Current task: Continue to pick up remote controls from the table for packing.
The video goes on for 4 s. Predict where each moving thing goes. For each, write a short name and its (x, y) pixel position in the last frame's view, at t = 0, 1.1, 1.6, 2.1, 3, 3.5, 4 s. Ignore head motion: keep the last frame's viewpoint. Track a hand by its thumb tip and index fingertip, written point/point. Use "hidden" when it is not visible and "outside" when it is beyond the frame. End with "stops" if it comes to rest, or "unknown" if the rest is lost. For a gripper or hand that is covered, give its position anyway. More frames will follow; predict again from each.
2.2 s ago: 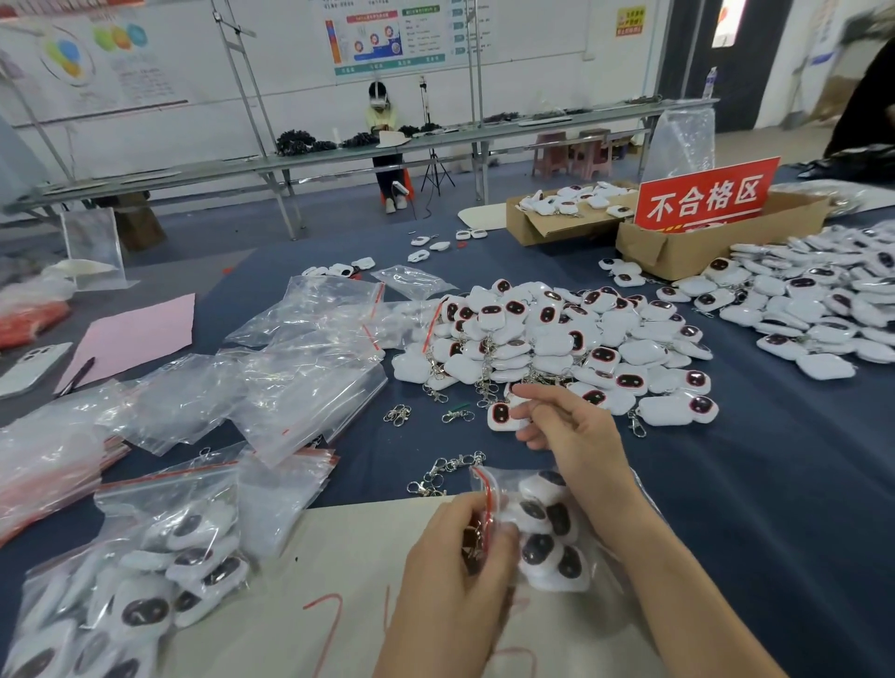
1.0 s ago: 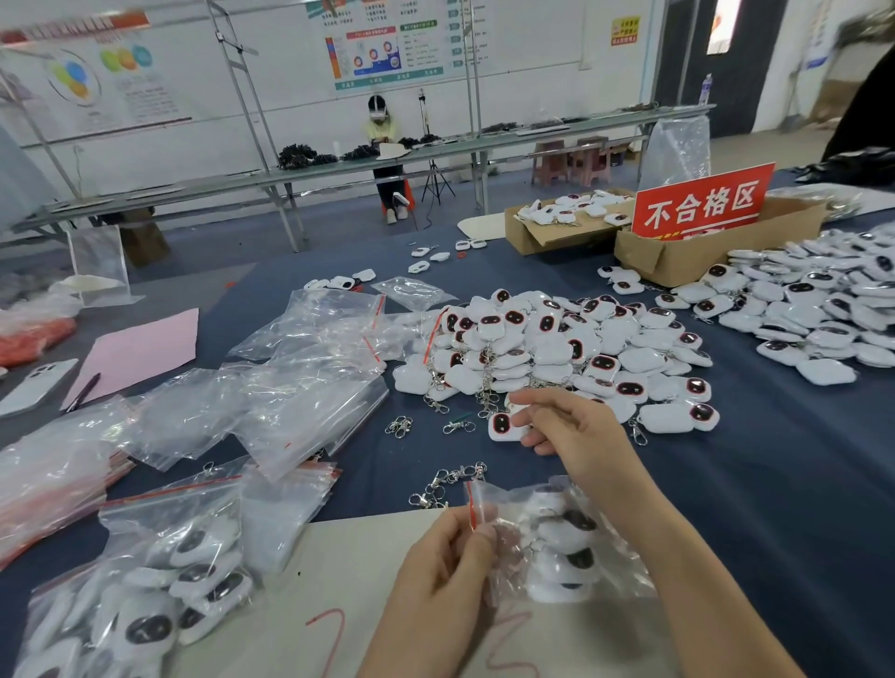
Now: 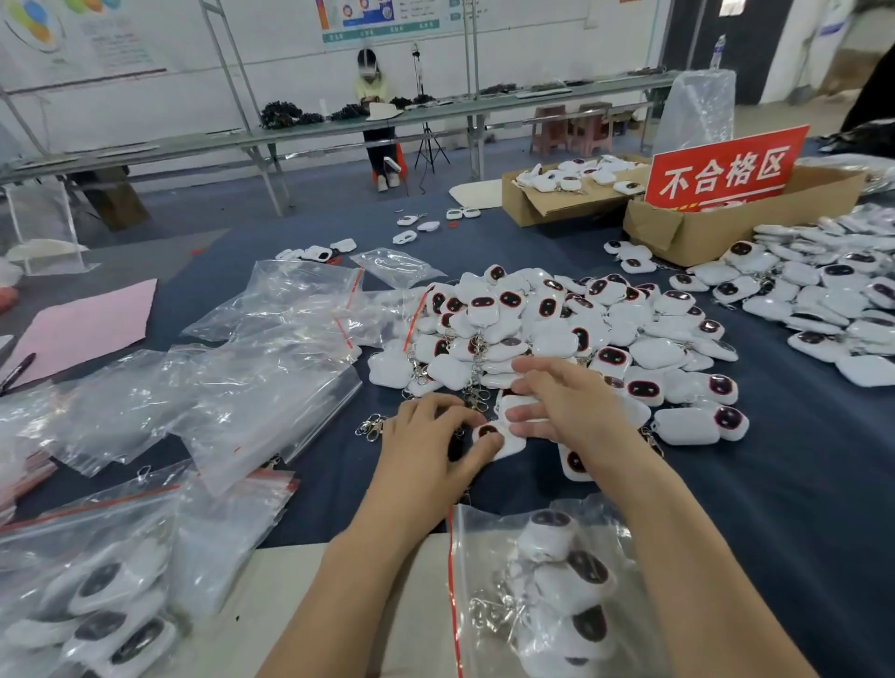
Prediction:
white keychain remote control: (498, 439) (457, 410) (461, 414) (461, 412) (451, 395) (450, 388) (452, 396)
left hand: (498, 434)/(488, 420) (458, 403)/(465, 387) (462, 406)/(467, 390) (462, 407)/(468, 387) (469, 404)/(469, 379) (457, 393)/(456, 370) (459, 395)/(469, 373)
right hand: (526, 375)/(508, 365) (471, 401)/(465, 393) (475, 407)/(471, 401) (476, 398)/(472, 398) (471, 397)/(465, 385) (465, 416)/(465, 396) (465, 398)/(465, 375)

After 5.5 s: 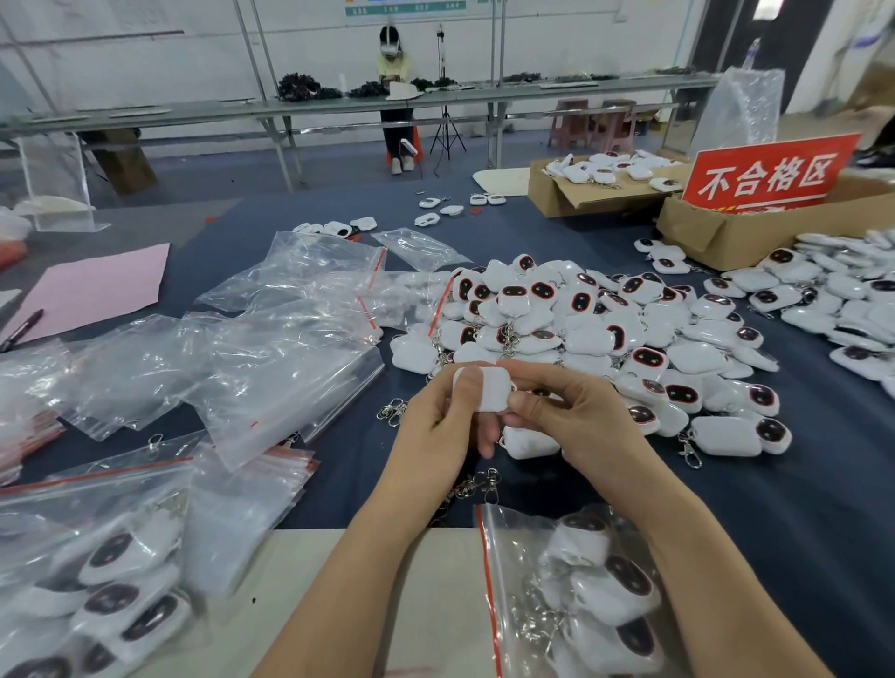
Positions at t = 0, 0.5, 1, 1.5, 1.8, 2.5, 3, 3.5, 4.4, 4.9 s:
clear zip bag of remote controls: (578, 597) (578, 597) (578, 597) (578, 597) (578, 597) (578, 597) (578, 597) (557, 597) (583, 606) (590, 610)
white keychain remote control: (482, 389) (482, 393) (481, 387) (491, 389) (490, 391) (502, 377) (405, 442) (449, 561) (509, 617) (531, 651)
left hand: (473, 366)/(506, 380) (494, 373)/(505, 390) (473, 368)/(496, 369) (486, 381)/(483, 346) (475, 381)/(489, 359) (486, 369)/(511, 366) (420, 453)/(386, 406) (441, 573)/(426, 539) (488, 584)/(483, 593) (496, 586)/(481, 649)
right hand: (507, 395)/(497, 364) (510, 396)/(504, 388) (514, 382)/(498, 368) (496, 396)/(488, 366) (498, 400)/(488, 369) (514, 379)/(507, 362) (552, 498)/(522, 497) (569, 493)/(534, 499) (638, 457)/(584, 435) (646, 446)/(595, 433)

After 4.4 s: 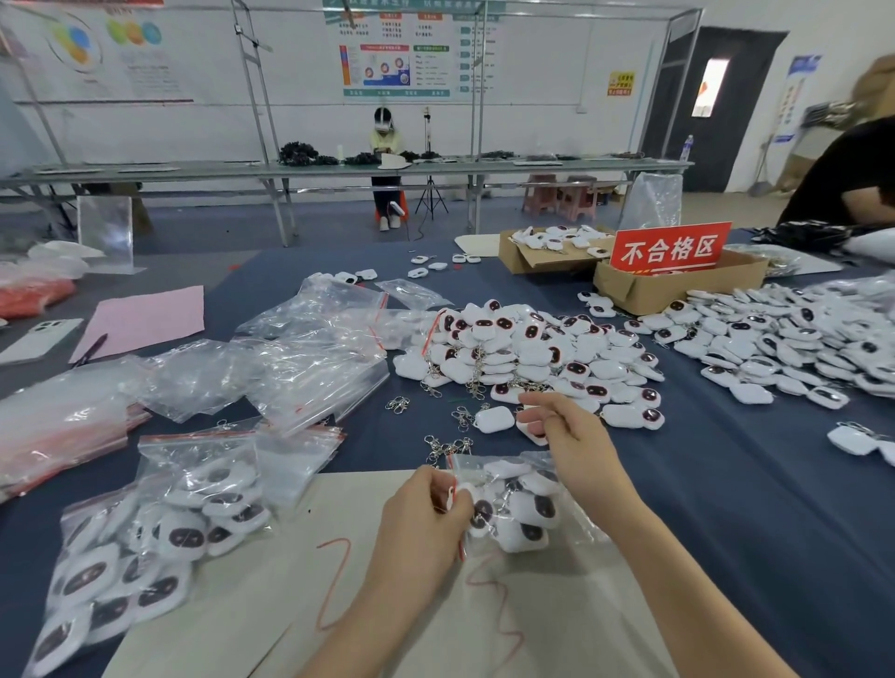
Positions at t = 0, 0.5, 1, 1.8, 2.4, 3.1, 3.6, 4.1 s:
white keychain remote control: (475, 512) (488, 525) stops
white keychain remote control: (457, 370) (457, 370) (457, 370) (457, 370) (458, 384) (471, 380) (463, 392) (465, 395)
left hand: (462, 488)/(459, 492) (467, 484)/(458, 518) (428, 438)/(430, 427) (460, 394)/(449, 363) (458, 392)/(450, 366) (464, 365)/(474, 363) (458, 383)/(471, 374) (460, 383)/(474, 376)
right hand: (553, 415)/(519, 397) (557, 408)/(525, 396) (522, 379)/(505, 366) (504, 381)/(505, 373) (506, 389)/(496, 379) (479, 372)/(478, 370) (469, 385)/(472, 382) (469, 388)/(471, 387)

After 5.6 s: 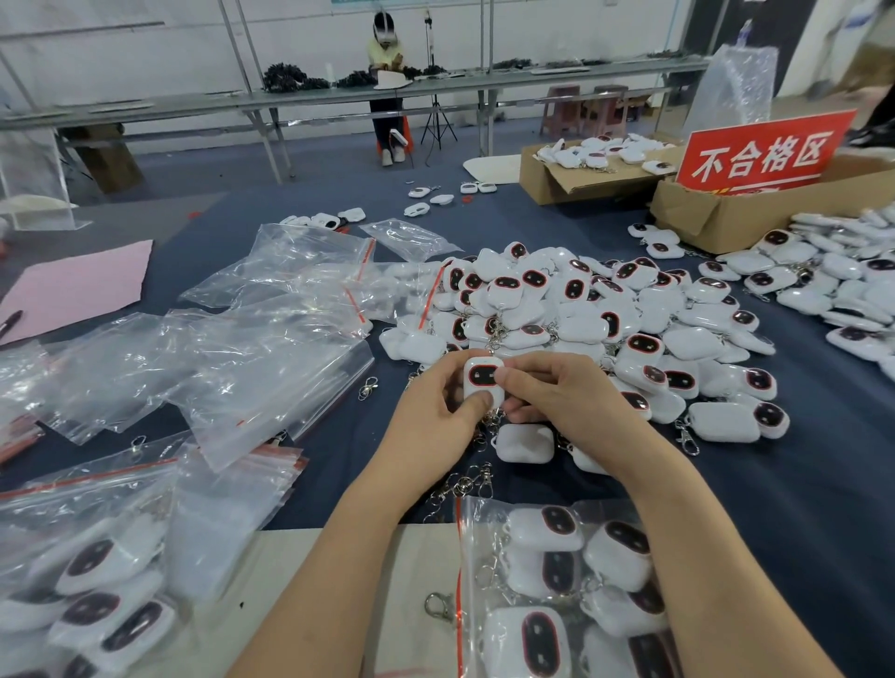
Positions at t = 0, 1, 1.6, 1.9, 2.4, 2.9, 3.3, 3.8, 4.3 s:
white keychain remote control: (484, 382) (487, 360) (484, 365) (485, 369) (486, 372) (483, 367) (488, 374) stops
left hand: (490, 394)/(499, 357) (495, 370)/(489, 337) (485, 368)/(492, 343) (482, 370)/(497, 359) (467, 362)/(495, 368) (482, 359)/(497, 351) (486, 365)/(508, 357) (481, 363)/(511, 358) (468, 362)/(502, 364)
right hand: (499, 371)/(491, 375) (498, 368)/(491, 344) (489, 376)/(494, 354) (488, 379)/(498, 360) stops

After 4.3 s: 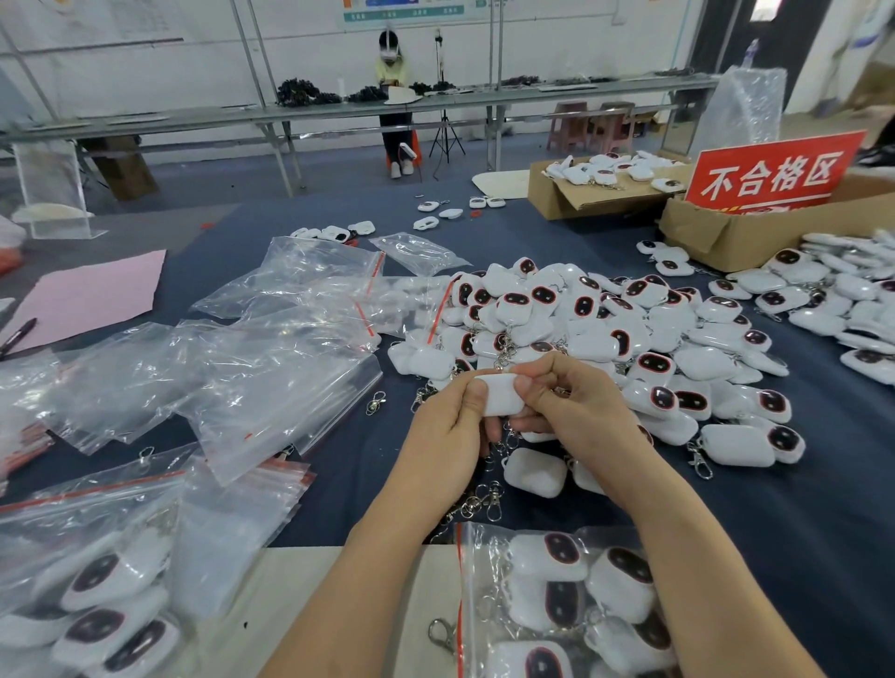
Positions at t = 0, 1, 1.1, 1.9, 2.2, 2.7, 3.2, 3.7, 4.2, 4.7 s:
white keychain remote control: (498, 393) (497, 381) (496, 381) (497, 381) (497, 382) (501, 383) (496, 396) (491, 387) (496, 401) (498, 371)
left hand: (477, 379)/(512, 382) (488, 378)/(503, 364) (485, 380)/(495, 357) (474, 375)/(506, 372) (489, 383)/(496, 358) (502, 385)/(503, 348) (491, 379)/(510, 360) (493, 386)/(494, 354) (479, 377)/(511, 375) (498, 354)/(529, 395)
right hand: (515, 381)/(509, 379) (514, 373)/(510, 363) (515, 374)/(509, 364) (516, 381)/(514, 364) (526, 373)/(513, 355) (513, 378)/(509, 360) (505, 381)/(503, 366) (499, 390)/(497, 361) (510, 382)/(503, 374) (521, 352)/(512, 343)

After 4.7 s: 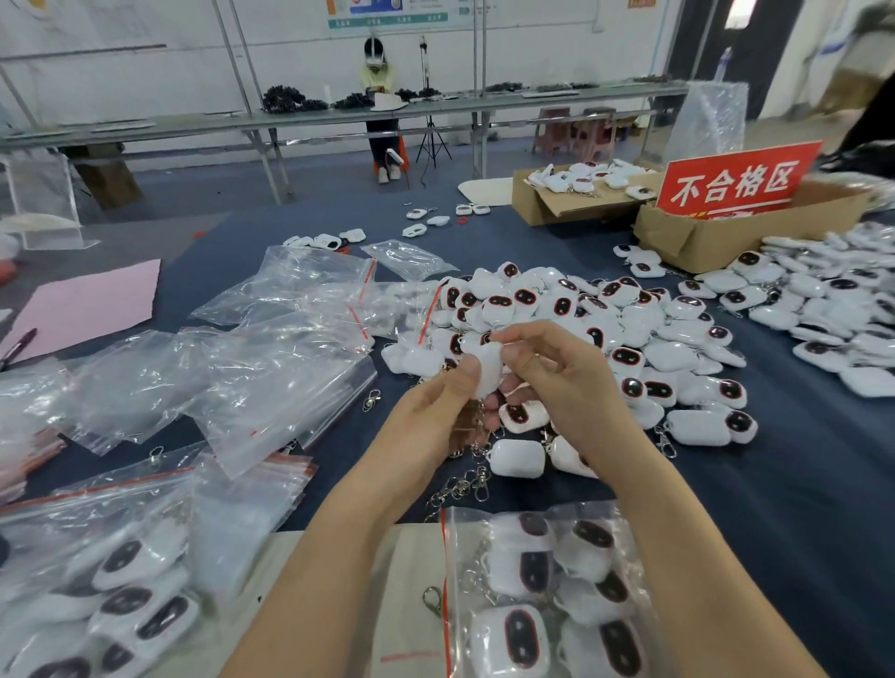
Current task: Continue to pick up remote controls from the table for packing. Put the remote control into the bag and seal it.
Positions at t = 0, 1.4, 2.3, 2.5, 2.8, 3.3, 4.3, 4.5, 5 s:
clear zip bag of remote controls: (548, 593) (570, 596) (552, 598) stops
white keychain remote control: (482, 366) (529, 640) (533, 609) stops
white keychain remote control: (524, 415) (524, 415) (525, 417) (520, 413) (519, 412) (509, 417) (459, 414) stops
left hand: (482, 351)/(511, 387) (467, 592)/(479, 656) (388, 461)/(419, 470) (408, 402)/(434, 405) (411, 395)/(440, 397) (424, 397)/(449, 400) (446, 404)/(465, 403) (446, 404)/(465, 403) (448, 403)/(465, 396)
right hand: (504, 349)/(494, 341) (463, 504)/(470, 525) (518, 415)/(506, 398) (522, 412)/(514, 383) (513, 412)/(504, 379) (480, 424)/(491, 390) (462, 408)/(461, 401) (464, 407)/(462, 400) (467, 401)/(462, 398)

